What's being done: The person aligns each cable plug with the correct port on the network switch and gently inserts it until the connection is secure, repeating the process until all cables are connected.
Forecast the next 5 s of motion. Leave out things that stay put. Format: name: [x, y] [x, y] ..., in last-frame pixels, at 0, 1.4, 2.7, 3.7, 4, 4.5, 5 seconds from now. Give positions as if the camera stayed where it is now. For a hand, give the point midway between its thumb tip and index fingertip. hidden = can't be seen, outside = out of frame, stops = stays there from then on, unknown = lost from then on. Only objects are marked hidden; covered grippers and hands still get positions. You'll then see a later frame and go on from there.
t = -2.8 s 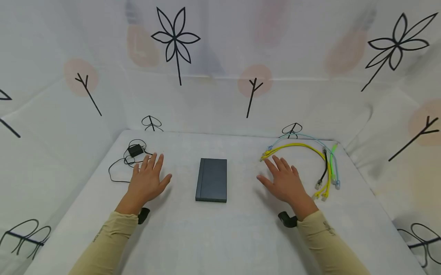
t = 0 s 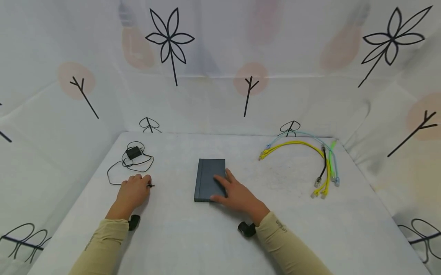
black power adapter with cord: [128, 163] [134, 164] [138, 167] stops
left hand: [154, 187] [173, 186] [191, 194] [194, 195] stops

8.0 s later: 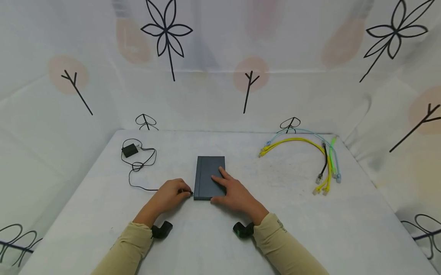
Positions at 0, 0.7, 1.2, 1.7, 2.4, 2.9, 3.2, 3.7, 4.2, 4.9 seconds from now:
left hand: [196, 194] [197, 194] [198, 194] [198, 193] [199, 194] [205, 190] [214, 189] [225, 189] [225, 189] unknown

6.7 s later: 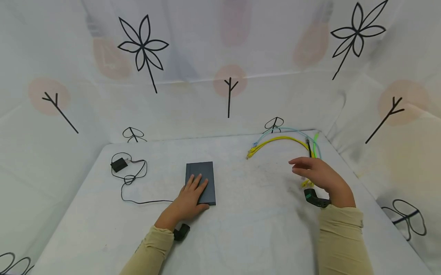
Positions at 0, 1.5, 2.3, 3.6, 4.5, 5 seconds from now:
right hand: [298, 167] [319, 180] [322, 182] [307, 178] [291, 174] [284, 168]

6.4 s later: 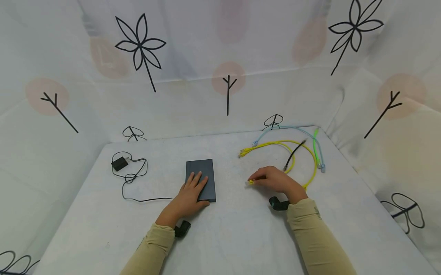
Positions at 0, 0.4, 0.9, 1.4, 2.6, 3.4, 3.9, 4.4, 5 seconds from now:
yellow ethernet cable: [289, 150] [288, 153] [285, 155] [283, 158] [277, 162] [276, 163] stops
right hand: [258, 183] [253, 185] [247, 187] [240, 190] [230, 193] [227, 193] stops

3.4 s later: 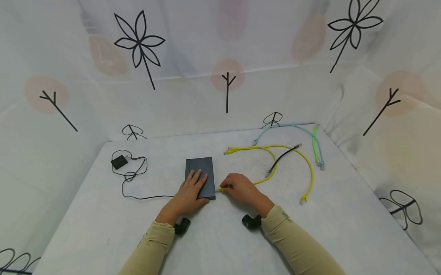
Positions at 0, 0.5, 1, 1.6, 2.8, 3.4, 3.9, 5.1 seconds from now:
right hand: [226, 191] [225, 191] [224, 191] [223, 190] [229, 190] [238, 184] [248, 176] [267, 168]

